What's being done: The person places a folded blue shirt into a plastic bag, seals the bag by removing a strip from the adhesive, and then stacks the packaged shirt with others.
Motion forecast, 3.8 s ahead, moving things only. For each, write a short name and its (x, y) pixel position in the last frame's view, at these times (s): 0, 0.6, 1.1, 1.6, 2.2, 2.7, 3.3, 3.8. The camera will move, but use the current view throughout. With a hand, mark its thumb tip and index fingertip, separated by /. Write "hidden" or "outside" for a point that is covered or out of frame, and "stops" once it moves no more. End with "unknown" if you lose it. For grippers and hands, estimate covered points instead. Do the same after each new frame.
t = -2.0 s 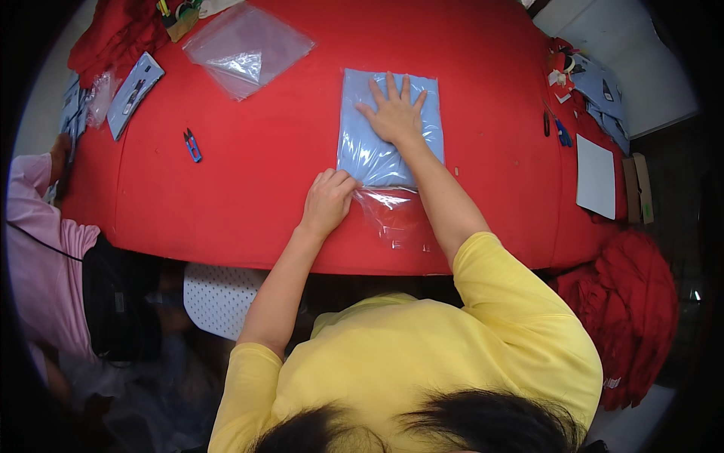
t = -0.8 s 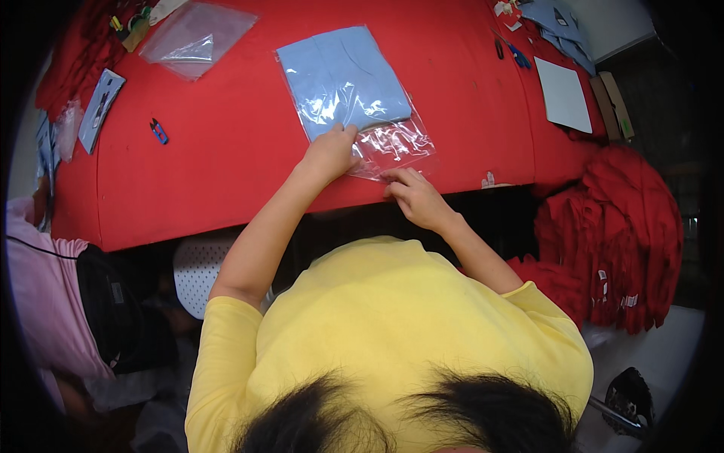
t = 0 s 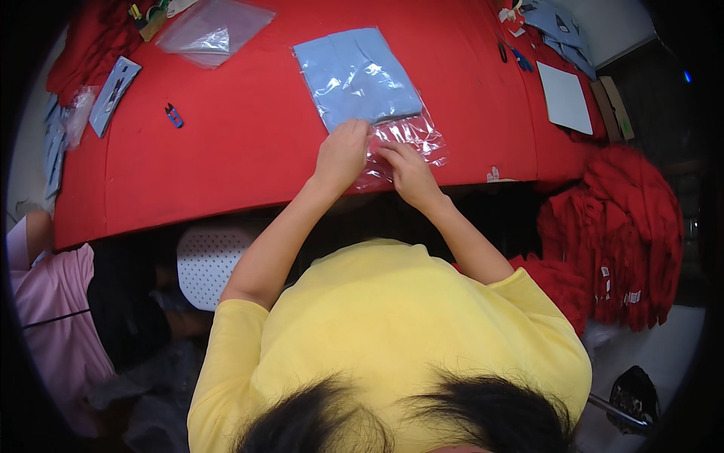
folded blue shirt in clear plastic bag: (359, 82) (353, 84) (355, 87) (342, 88) (343, 90) (338, 78) stops
left hand: (369, 138)/(363, 133) (289, 78)/(296, 69) (294, 77)/(307, 65) (290, 81)/(300, 63) (323, 170)/(326, 157) (318, 153)/(325, 136) (316, 153)/(325, 134) (354, 125)/(353, 115)
right hand: (391, 164)/(378, 149) (323, 118)/(315, 92) (316, 107)/(313, 86) (359, 202)/(352, 170) (328, 72)/(333, 50) (345, 77)/(357, 55) (397, 95)/(393, 89) (384, 139)/(383, 137)

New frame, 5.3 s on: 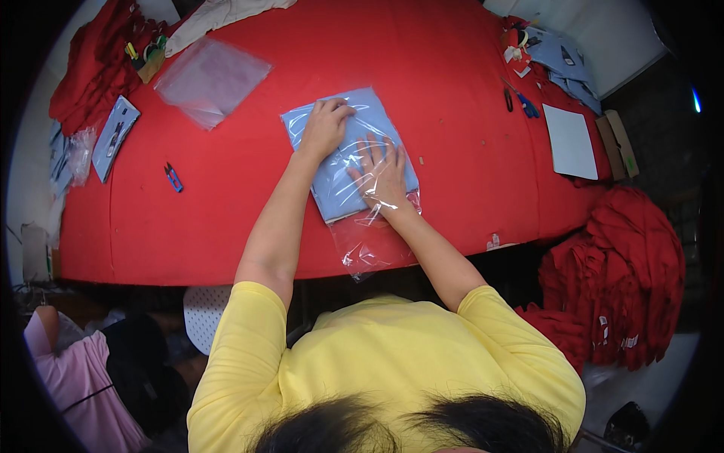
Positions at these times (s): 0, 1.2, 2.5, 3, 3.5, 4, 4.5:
folded blue shirt in clear plastic bag: (351, 154) (341, 138) (340, 145) (331, 204) (333, 199) stops
left hand: (344, 116)/(351, 109) (330, 200)/(341, 187) (321, 227)/(332, 210) (293, 282)/(302, 269) (286, 214)/(285, 216) (293, 215)/(281, 213) (323, 151)/(331, 131)
right hand: (350, 170)/(363, 139) (356, 242)/(358, 213) (428, 198)/(416, 180) (398, 272)/(394, 261) (393, 198)/(394, 195) (387, 187)/(393, 186) (321, 213)/(333, 170)

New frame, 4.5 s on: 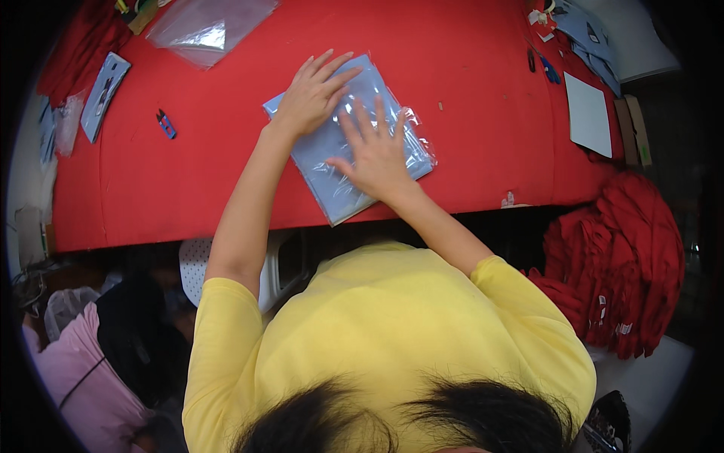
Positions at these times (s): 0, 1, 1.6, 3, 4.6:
folded blue shirt in clear plastic bag: (348, 138) (350, 133) (347, 136) (255, 161) (267, 156)
left hand: (340, 90)/(351, 70) (332, 177)/(329, 150) (347, 207)/(336, 175) (205, 235)/(199, 231) (223, 203)/(224, 202)
right hand: (335, 157)/(351, 111) (353, 174)/(346, 146) (375, 151)/(383, 126) (317, 133)/(306, 130) (282, 127)/(287, 132)

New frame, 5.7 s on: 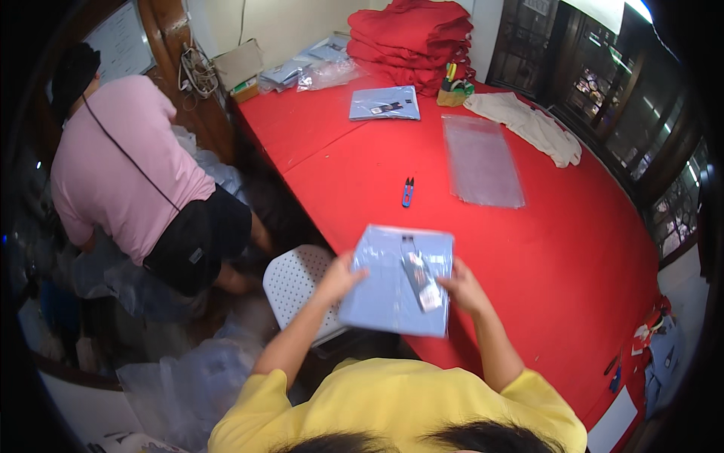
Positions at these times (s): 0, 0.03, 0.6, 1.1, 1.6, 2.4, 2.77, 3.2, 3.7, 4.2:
folded blue shirt in clear plastic bag: (399, 281) (396, 265) (383, 109) stops
left hand: (367, 266)/(358, 246) (360, 245)/(350, 225) (255, 353)/(269, 347) outside outside unknown
right hand: (439, 270)/(438, 255) (435, 253)/(434, 238) (563, 364)/(540, 374) outside unknown

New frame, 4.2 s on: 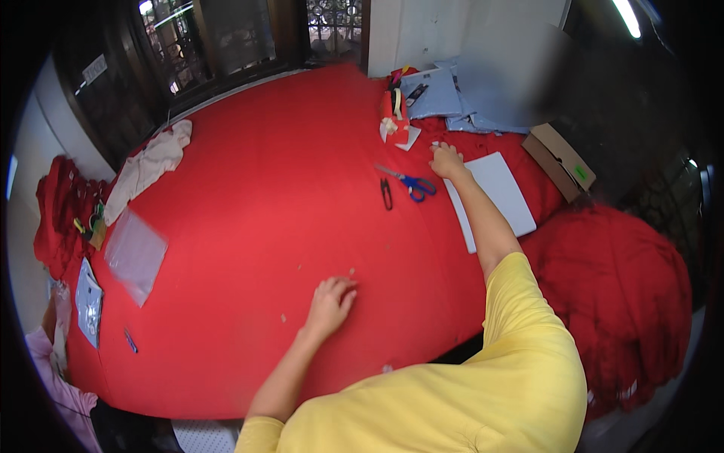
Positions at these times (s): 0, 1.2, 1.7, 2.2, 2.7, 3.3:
packaged blue shirt with tag: (431, 93) (312, 232) (298, 238) (342, 249) stops
packaged blue shirt with tag: hidden (444, 114) (454, 95) (281, 254) (270, 264) (280, 282)
bunch of packaged blue shirts: (492, 96) (492, 96) (492, 96) (492, 96) (478, 87) (463, 140)
left hand: (352, 294)/(351, 283) (271, 253)/(280, 248) (245, 246)/(255, 246) (258, 265)/(256, 262) (251, 276)/(246, 277) (251, 288)/(248, 281)
right hand: (431, 162)/(432, 150) (431, 160)/(420, 139) (463, 114)/(456, 95) (377, 184)/(371, 180) (469, 96)/(472, 87) (464, 75)/(453, 56)

